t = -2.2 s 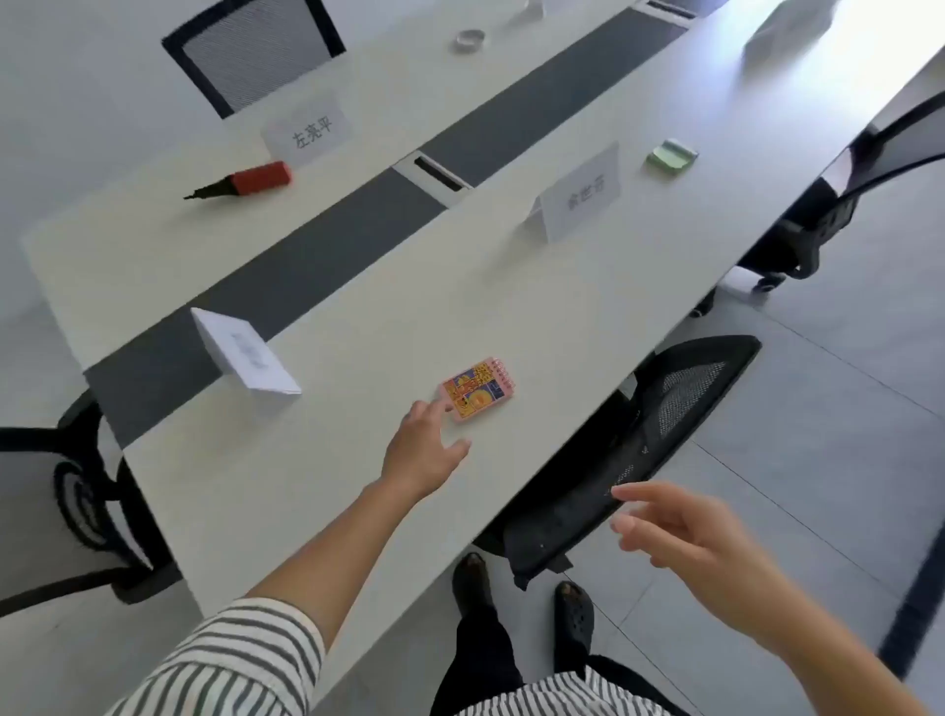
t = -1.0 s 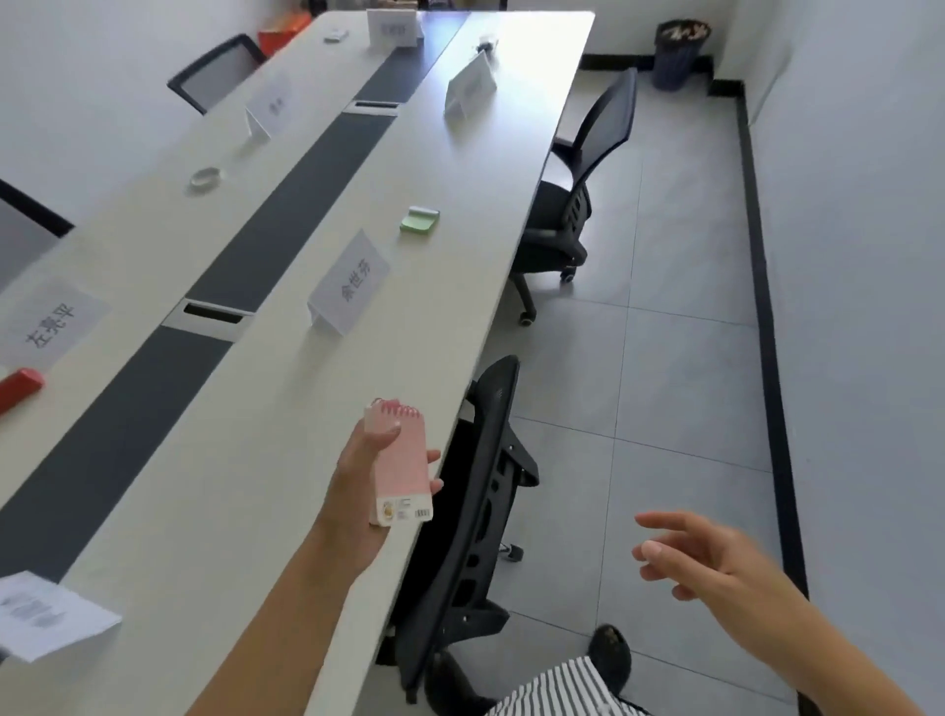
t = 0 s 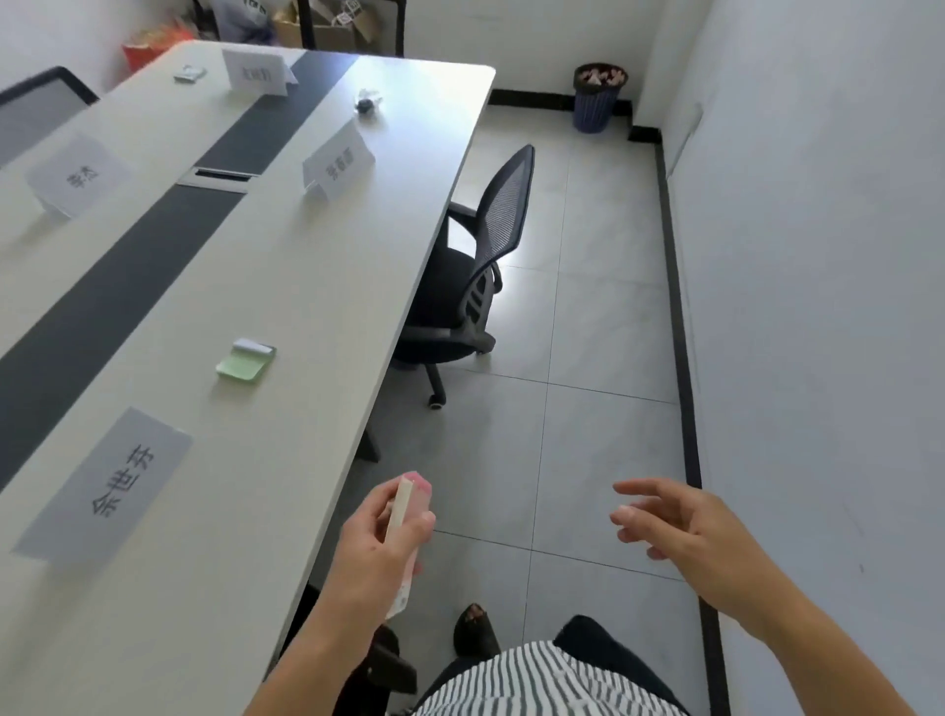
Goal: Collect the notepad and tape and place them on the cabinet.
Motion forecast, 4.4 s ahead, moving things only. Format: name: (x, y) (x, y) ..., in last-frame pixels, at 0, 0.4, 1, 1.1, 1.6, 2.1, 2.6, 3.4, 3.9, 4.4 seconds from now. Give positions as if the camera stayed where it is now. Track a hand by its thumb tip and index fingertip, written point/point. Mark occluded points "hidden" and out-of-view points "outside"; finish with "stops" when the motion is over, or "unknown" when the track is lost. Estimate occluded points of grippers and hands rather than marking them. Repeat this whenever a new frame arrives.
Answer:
pink spiral notepad: (406, 542) (369, 405) (273, 394) (233, 401) (178, 468) (150, 377) (365, 228) (600, 92) (598, 57) (572, 29)
green sticky note pad: (245, 360) (245, 360) (245, 360) (245, 360) (240, 369) (277, 349) (480, 223) (595, 103) (592, 70) (561, 46)
left hand: (436, 514)/(428, 480) (380, 393)/(373, 374) (278, 393)/(261, 388) (246, 400)/(225, 391) (195, 459)/(173, 458) (166, 371)/(157, 371) (360, 224)/(365, 217) (576, 66)/(596, 90) (574, 40)/(585, 58) (542, 26)/(553, 36)
right hand: (617, 515)/(608, 492) (536, 346)/(528, 339) (327, 302)/(324, 305) (298, 321)/(298, 323) (242, 378)/(212, 361) (263, 346)/(266, 333) (470, 197)/(476, 214) (606, 86)/(609, 88) (608, 37)/(605, 52) (619, 35)/(617, 38)

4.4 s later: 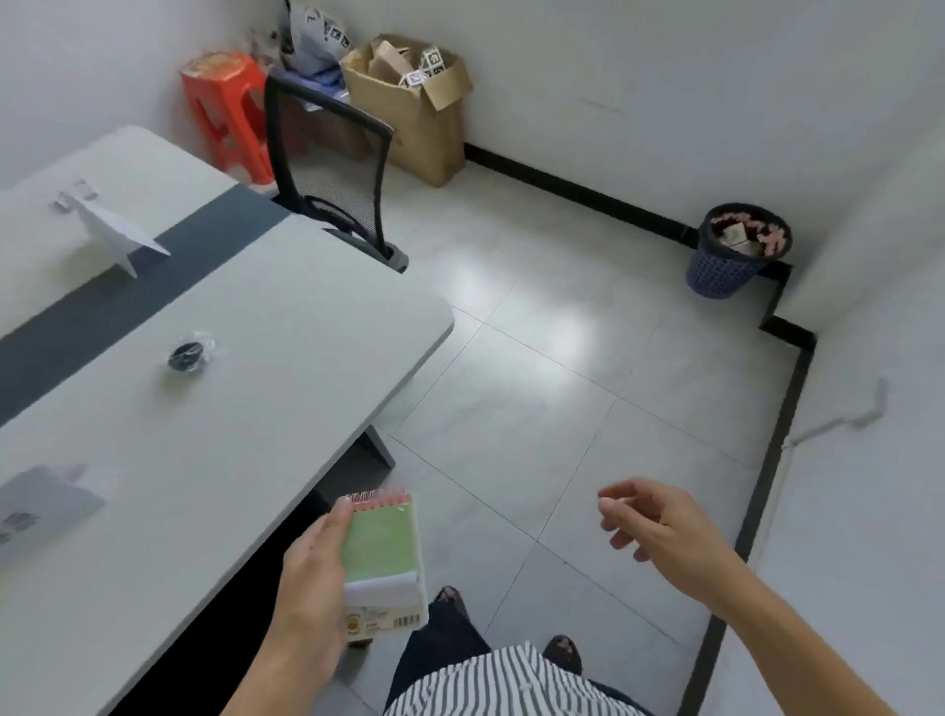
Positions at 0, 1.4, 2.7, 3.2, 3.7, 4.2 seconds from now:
pink spiral notepad: (384, 573) (288, 446) outside outside hidden hidden
green sticky note pad: (381, 554) (285, 457) outside outside hidden hidden
black tape roll in clear wrapper: (187, 356) (187, 356) (441, 649) outside hidden hidden
left hand: (346, 494)/(380, 513) (219, 482)/(251, 460) outside outside unknown
right hand: (600, 502)/(595, 502) (196, 385)/(166, 375) (469, 685)/(472, 676) outside unknown

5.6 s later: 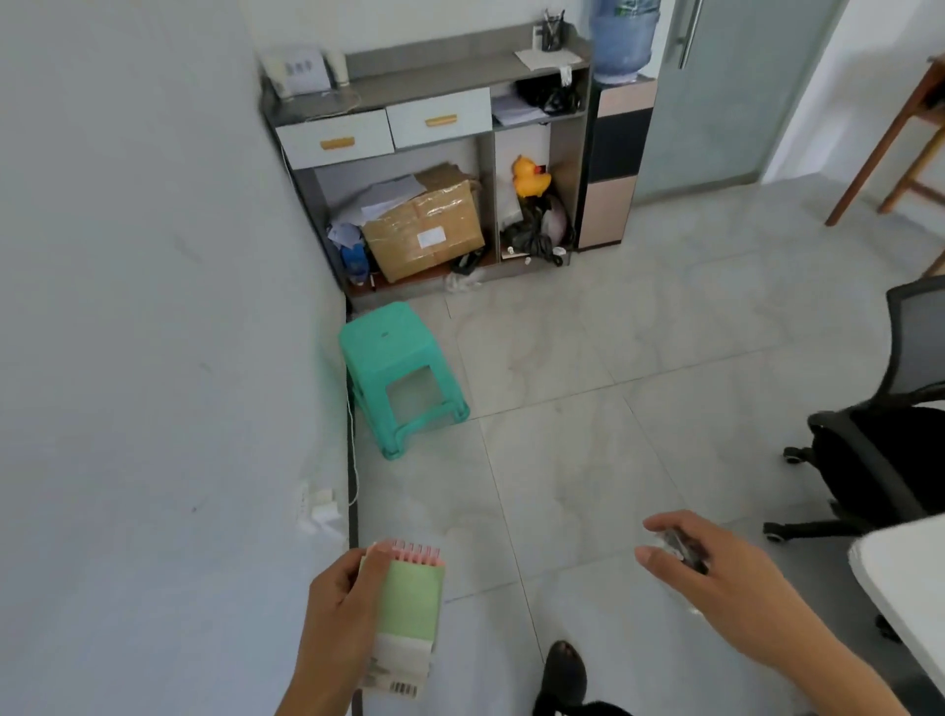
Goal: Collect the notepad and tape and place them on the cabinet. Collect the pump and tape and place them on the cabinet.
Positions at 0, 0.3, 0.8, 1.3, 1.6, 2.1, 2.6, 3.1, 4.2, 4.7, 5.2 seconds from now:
pink spiral notepad: (403, 621) (412, 431) (419, 226) (440, 148) (435, 133) (423, 74) (423, 61) (423, 68) (421, 68) (421, 68) hidden
green sticky note pad: (408, 610) (413, 423) (421, 222) (441, 145) (434, 131) (423, 71) (422, 57) (421, 64) (421, 64) (421, 64) hidden
black tape roll in clear wrapper: (682, 551) (577, 342) (546, 186) (532, 117) (502, 95) (486, 57) (475, 40) (461, 48) (439, 59) (439, 59) hidden
left hand: (382, 539)/(403, 570) (390, 385)/(404, 411) (408, 198)/(414, 216) (429, 133)/(437, 141) (423, 124)/(431, 127) (411, 60)/(417, 69) (417, 59)/(417, 60) (419, 65)/(413, 64) (414, 70)/(415, 70) (448, 70)/(451, 70) (533, 63)/(538, 65)
right hand: (636, 555)/(638, 537) (547, 342)/(551, 341) (522, 184)/(528, 188) (515, 115)/(519, 118) (487, 92)/(490, 98) (474, 59)/(475, 59) (465, 35)/(466, 44) (451, 44)/(455, 45) (447, 60)/(447, 59) (480, 74)/(481, 74) (588, 89)/(591, 89)

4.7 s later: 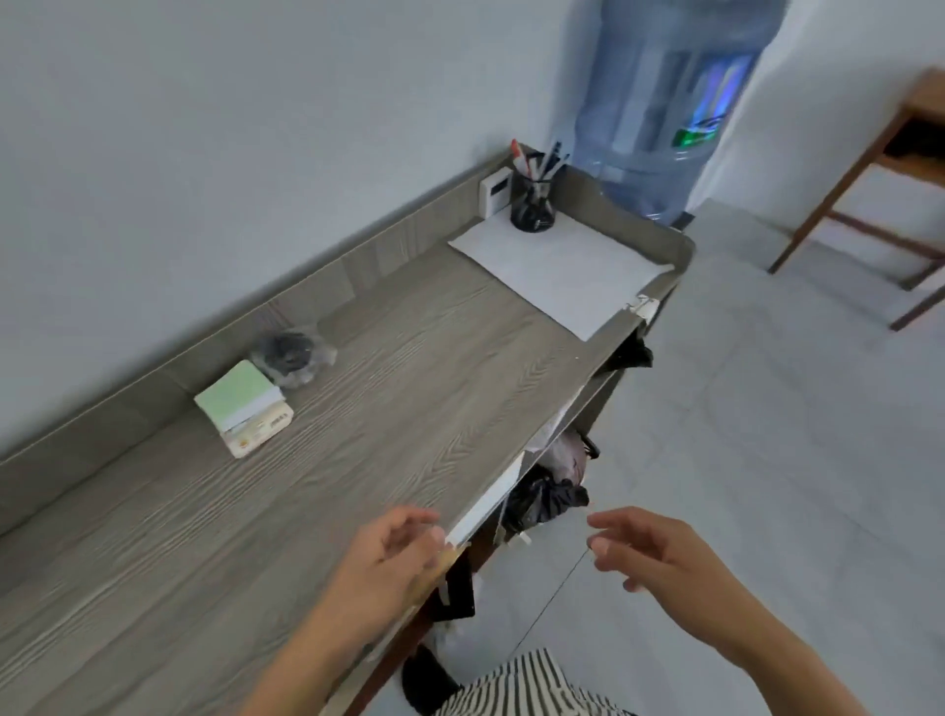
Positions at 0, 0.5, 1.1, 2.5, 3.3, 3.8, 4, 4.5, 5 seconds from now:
left hand: (439, 531)/(448, 523) (742, 447)/(750, 443) outside outside outside outside outside outside outside
right hand: (592, 543)/(583, 528) outside outside outside outside outside outside outside outside

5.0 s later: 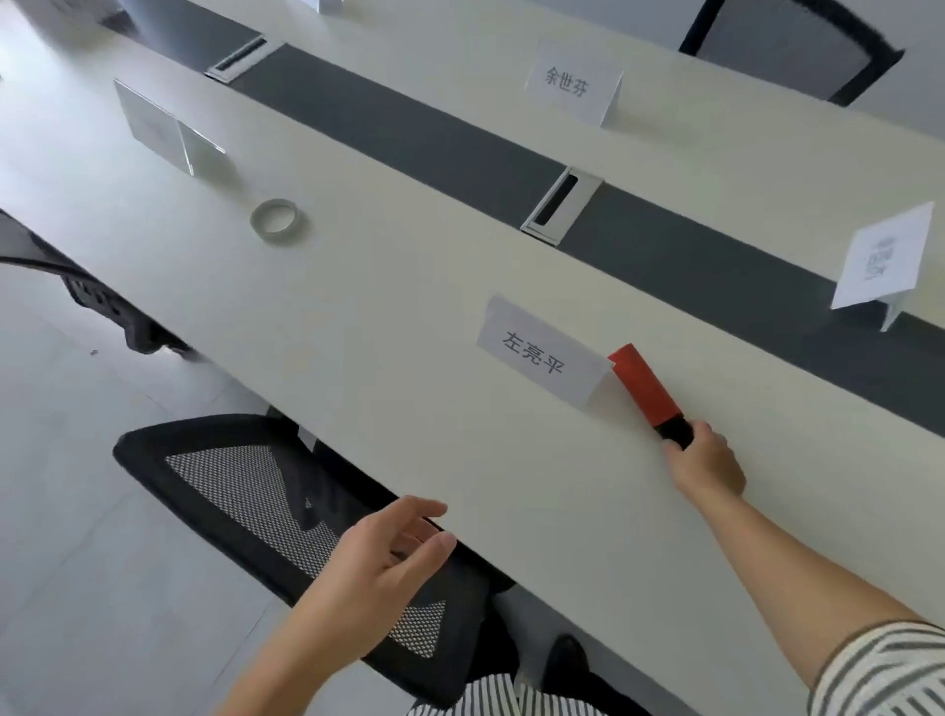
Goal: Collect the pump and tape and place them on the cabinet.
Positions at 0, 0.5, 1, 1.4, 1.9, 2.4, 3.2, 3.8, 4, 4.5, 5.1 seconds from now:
red and black hand pump: (660, 409) (698, 392) outside outside outside outside outside outside outside outside outside
white tape roll: (276, 219) (276, 219) (276, 219) (276, 219) (276, 219) (276, 219) (276, 219) (276, 219) (267, 210) (42, 120) outside
left hand: (451, 532)/(455, 509) (492, 495)/(491, 448) outside outside outside outside outside outside outside outside outside
right hand: (670, 442)/(685, 439) (730, 438)/(744, 463) outside outside outside outside (25, 232)/(17, 234) (244, 219)/(284, 202) (243, 211)/(274, 200) (59, 98)/(39, 106) outside

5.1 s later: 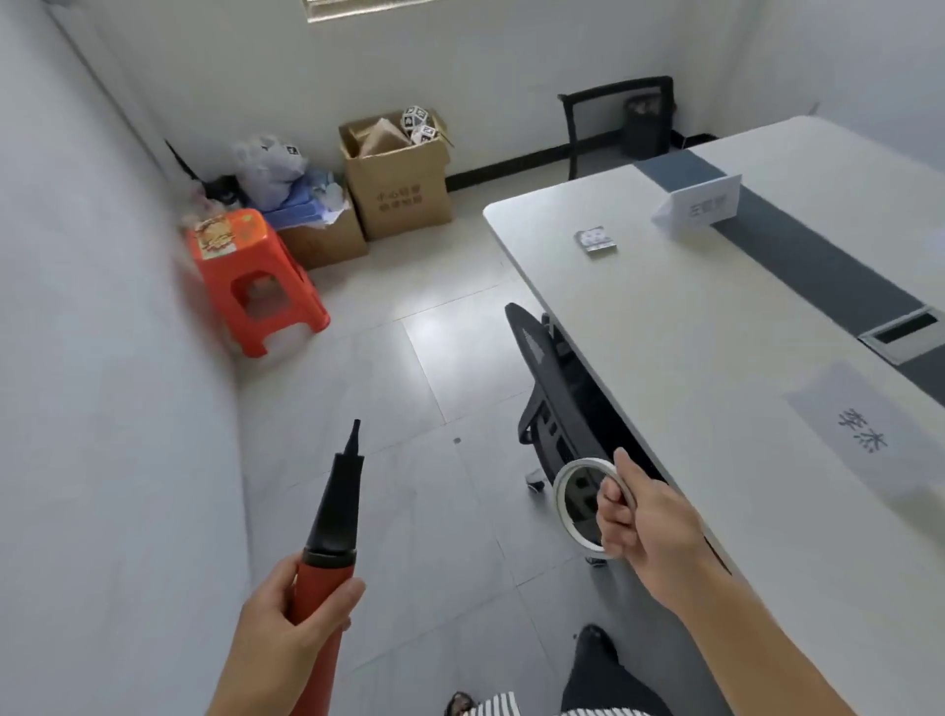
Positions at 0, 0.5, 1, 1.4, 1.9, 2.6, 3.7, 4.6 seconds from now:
red and black hand pump: (326, 571) (245, 414) (280, 258) (337, 152) (442, 118) (530, 120) (542, 64) (502, 119)
white tape roll: (594, 508) (444, 361) (421, 233) (447, 188) (534, 176) (532, 135) (544, 80) (467, 144)
yellow sticky note pad with patterned backing: (595, 241) (595, 241) (595, 241) (595, 241) (595, 241) (595, 241) (546, 114) (462, 143)
left hand: (363, 594)/(345, 574) (271, 427)/(259, 416) (297, 267)/(288, 262) (350, 165)/(344, 155) (446, 123)/(447, 128) (526, 126)/(533, 128) (536, 62)/(551, 83) (491, 125)/(502, 125)
right hand: (611, 450)/(613, 502) (449, 328)/(454, 357) (426, 210)/(431, 230) (457, 168)/(454, 184) (551, 155)/(542, 164) (578, 159)/(568, 174) (566, 103)/(557, 97) (493, 115)/(481, 147)

